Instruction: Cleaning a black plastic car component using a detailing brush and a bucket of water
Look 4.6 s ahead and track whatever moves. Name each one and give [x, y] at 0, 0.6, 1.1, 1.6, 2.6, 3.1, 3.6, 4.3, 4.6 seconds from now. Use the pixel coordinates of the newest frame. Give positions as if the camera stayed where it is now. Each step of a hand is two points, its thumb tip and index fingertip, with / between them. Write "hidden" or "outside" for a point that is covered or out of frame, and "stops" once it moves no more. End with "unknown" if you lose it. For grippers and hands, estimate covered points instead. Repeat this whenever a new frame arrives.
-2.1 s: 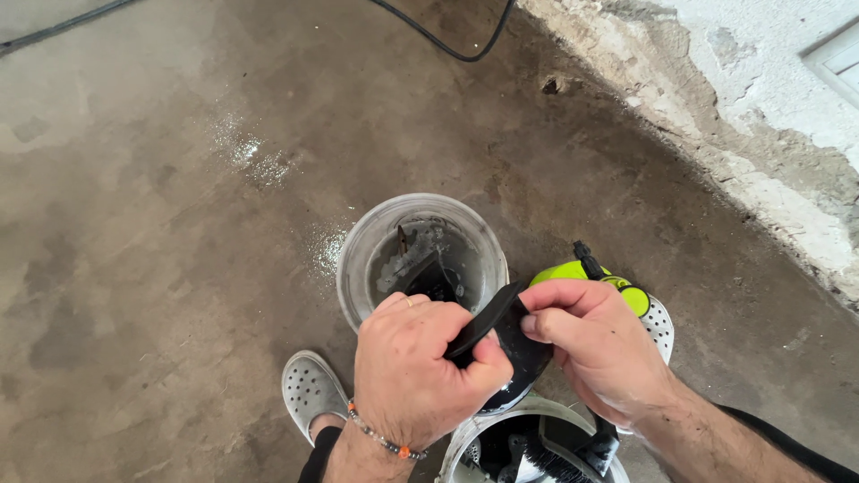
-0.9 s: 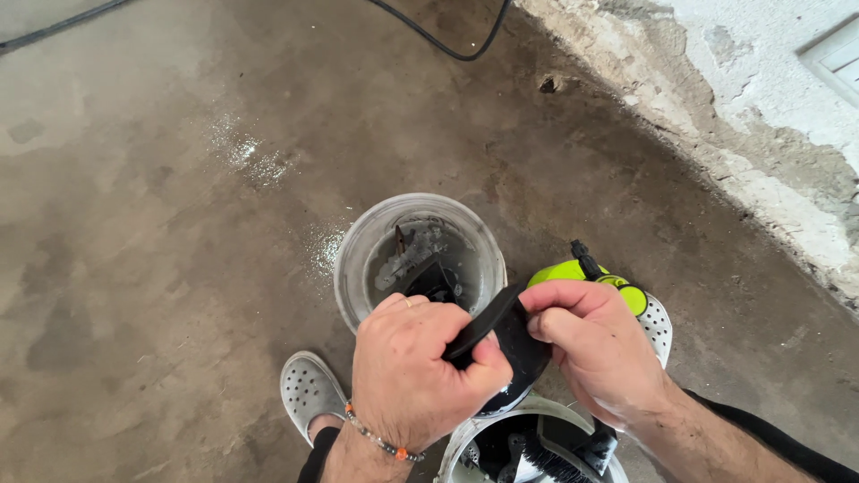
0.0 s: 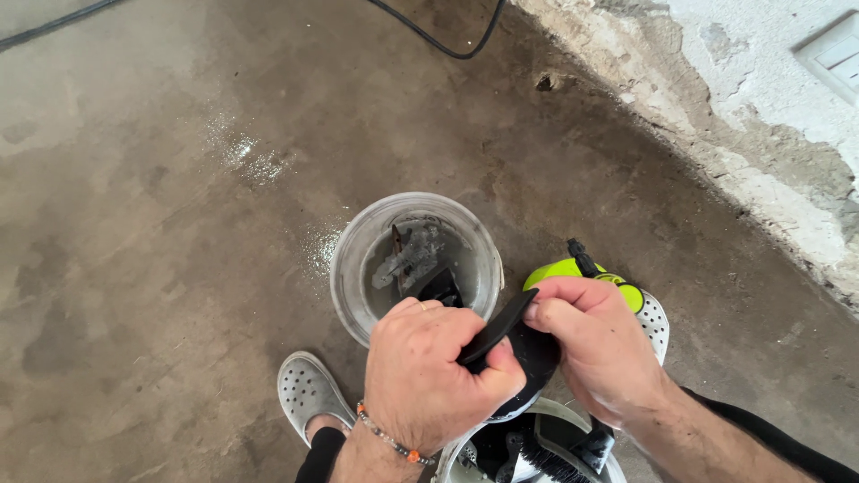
black plastic car component: [513, 357] [511, 363] [514, 367] [518, 369] [511, 413] [508, 400] [507, 382] [492, 355] [494, 347]
left hand: [493, 346]/[463, 364] [484, 342]/[463, 355] [488, 344]/[458, 361] [502, 344]/[478, 356] [516, 379]/[468, 399] [512, 369]/[464, 389] [500, 344]/[464, 373] [477, 326]/[459, 347] [466, 314]/[447, 343]
right hand: [528, 318]/[527, 323] [531, 331]/[500, 313] [513, 326]/[502, 323] [519, 329]/[518, 333] [525, 358]/[529, 376] [540, 336]/[549, 361] [545, 327]/[541, 344] [546, 339]/[519, 352] [553, 344]/[525, 350]

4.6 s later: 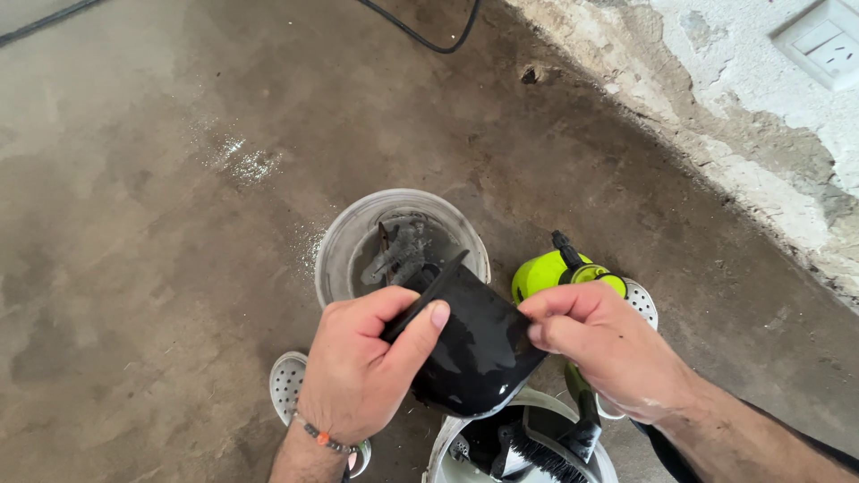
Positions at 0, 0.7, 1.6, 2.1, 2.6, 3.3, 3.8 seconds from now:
right hand: [533, 336]/[506, 343] [539, 349]/[507, 344] [513, 356]/[514, 352] [557, 351]/[515, 349] [530, 340]/[525, 355] [549, 354]/[512, 352] [529, 345]/[523, 359]

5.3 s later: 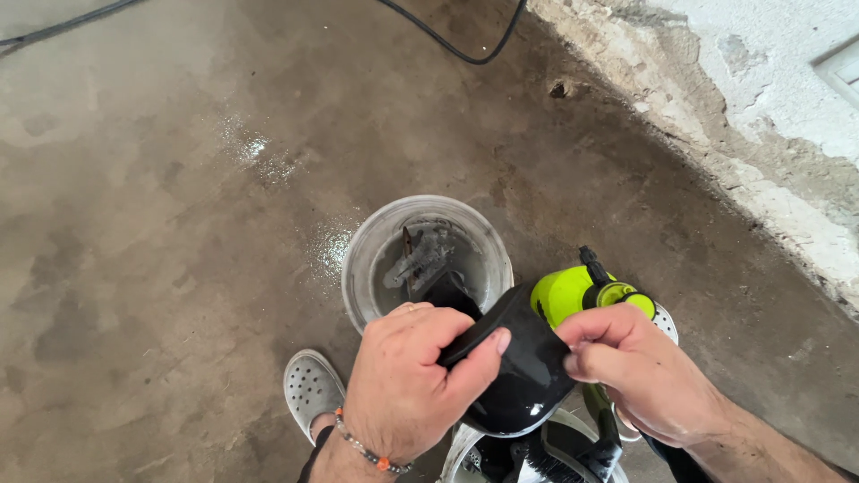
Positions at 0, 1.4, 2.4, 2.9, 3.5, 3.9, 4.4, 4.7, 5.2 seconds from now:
black plastic car component: [513, 366] [518, 372] [504, 306] [494, 301] [496, 295] [496, 296] [480, 293] [469, 287] [472, 285]
left hand: [502, 338]/[469, 353] [520, 358]/[462, 381] [498, 337]/[496, 326] [485, 313]/[484, 272] [506, 342]/[502, 294] [503, 349]/[494, 295] [465, 346]/[484, 304] [422, 321]/[495, 268] [423, 316]/[491, 264]
right hand: [570, 369]/[541, 375] [555, 350]/[601, 360] [527, 362]/[519, 355] [584, 309]/[575, 267] [560, 329]/[543, 256] [539, 341]/[529, 261] [541, 358]/[527, 256] [530, 356]/[537, 253] [525, 351]/[541, 265]

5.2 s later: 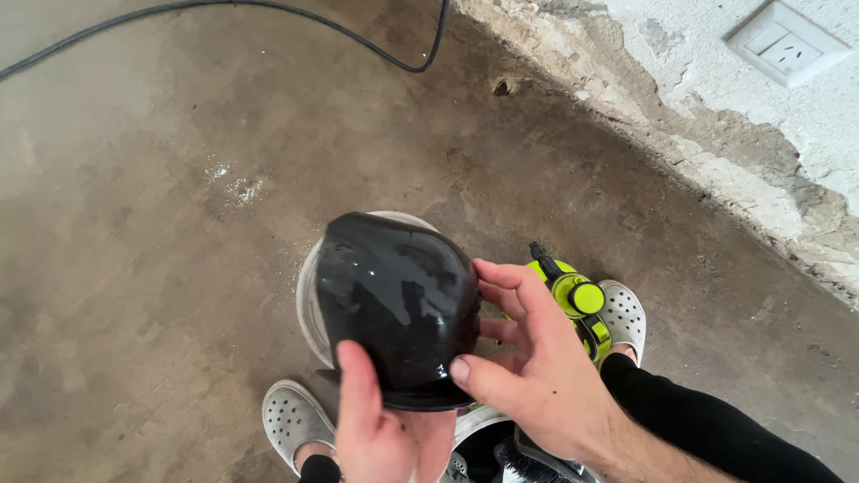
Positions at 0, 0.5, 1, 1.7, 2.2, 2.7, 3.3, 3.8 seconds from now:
black plastic car component: [397, 309] [382, 312] [378, 315] [380, 317] [388, 316] [394, 311] [373, 314] [369, 323]
left hand: [347, 349]/[412, 285] [309, 343]/[389, 283] [314, 350]/[391, 288] [325, 354]/[402, 295] [334, 354]/[394, 293] [344, 348]/[403, 290] [311, 344]/[380, 289] [290, 339]/[351, 280]
right hand: [457, 368]/[469, 276] [465, 362]/[465, 274] [463, 359]/[464, 276] [452, 365]/[458, 285] [469, 357]/[466, 291] [472, 354]/[466, 293] [455, 362]/[456, 296] [466, 351]/[460, 308]

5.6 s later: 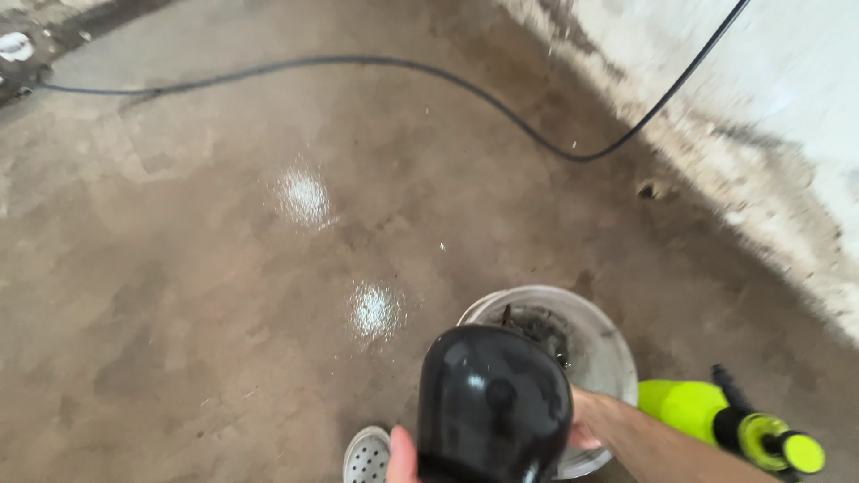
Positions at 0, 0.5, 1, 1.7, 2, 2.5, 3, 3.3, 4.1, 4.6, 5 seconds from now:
black plastic car component: hidden [602, 355] [567, 362] outside outside outside outside outside outside outside outside
right hand: [530, 387]/[532, 388] [621, 441]/[558, 379] [684, 480]/[645, 448] outside/[803, 453] outside/[826, 459] outside/[840, 470] outside/[817, 435] [853, 482]/[834, 435] [815, 482]/[824, 434] outside/[848, 432] [844, 479]/outside

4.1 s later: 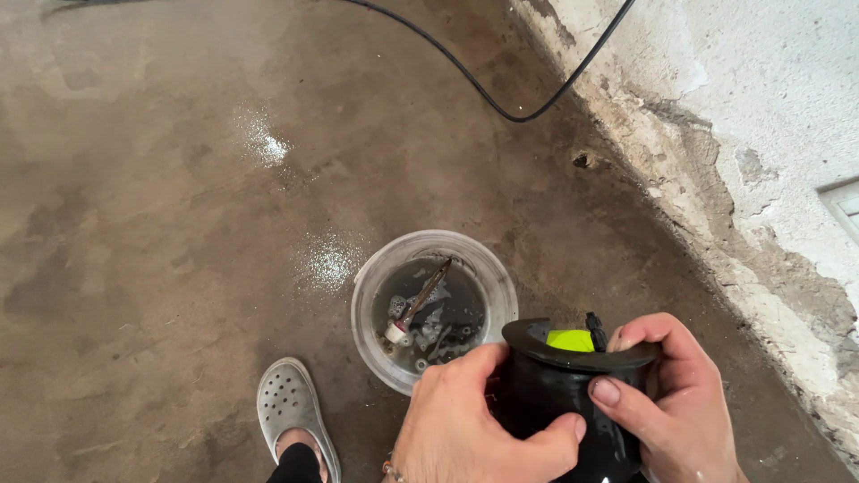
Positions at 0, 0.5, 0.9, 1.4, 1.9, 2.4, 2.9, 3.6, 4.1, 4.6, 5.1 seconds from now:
black plastic car component: [574, 409] [583, 406] [591, 401] [607, 408] [603, 406] [604, 407] [612, 415] [613, 419] [599, 420] stops
left hand: [570, 413]/[547, 385] [553, 405]/[531, 403] [553, 393]/[551, 371] [560, 399]/[549, 373] [582, 417]/[561, 377] [562, 408]/[545, 380] [555, 403]/[545, 374] [570, 414]/[545, 406] [575, 417]/[536, 409] [565, 428]/[536, 400] [559, 431]/[543, 377]
right hand: [602, 385]/[623, 350] [611, 386]/[637, 347] [620, 382]/[650, 344] [631, 387]/[662, 351] [621, 387]/[657, 353] [634, 384]/[665, 346] [666, 383]/[676, 344] [675, 388]/[675, 349] [655, 396]/[664, 350] [677, 386]/[664, 349] [689, 389]/[666, 351]

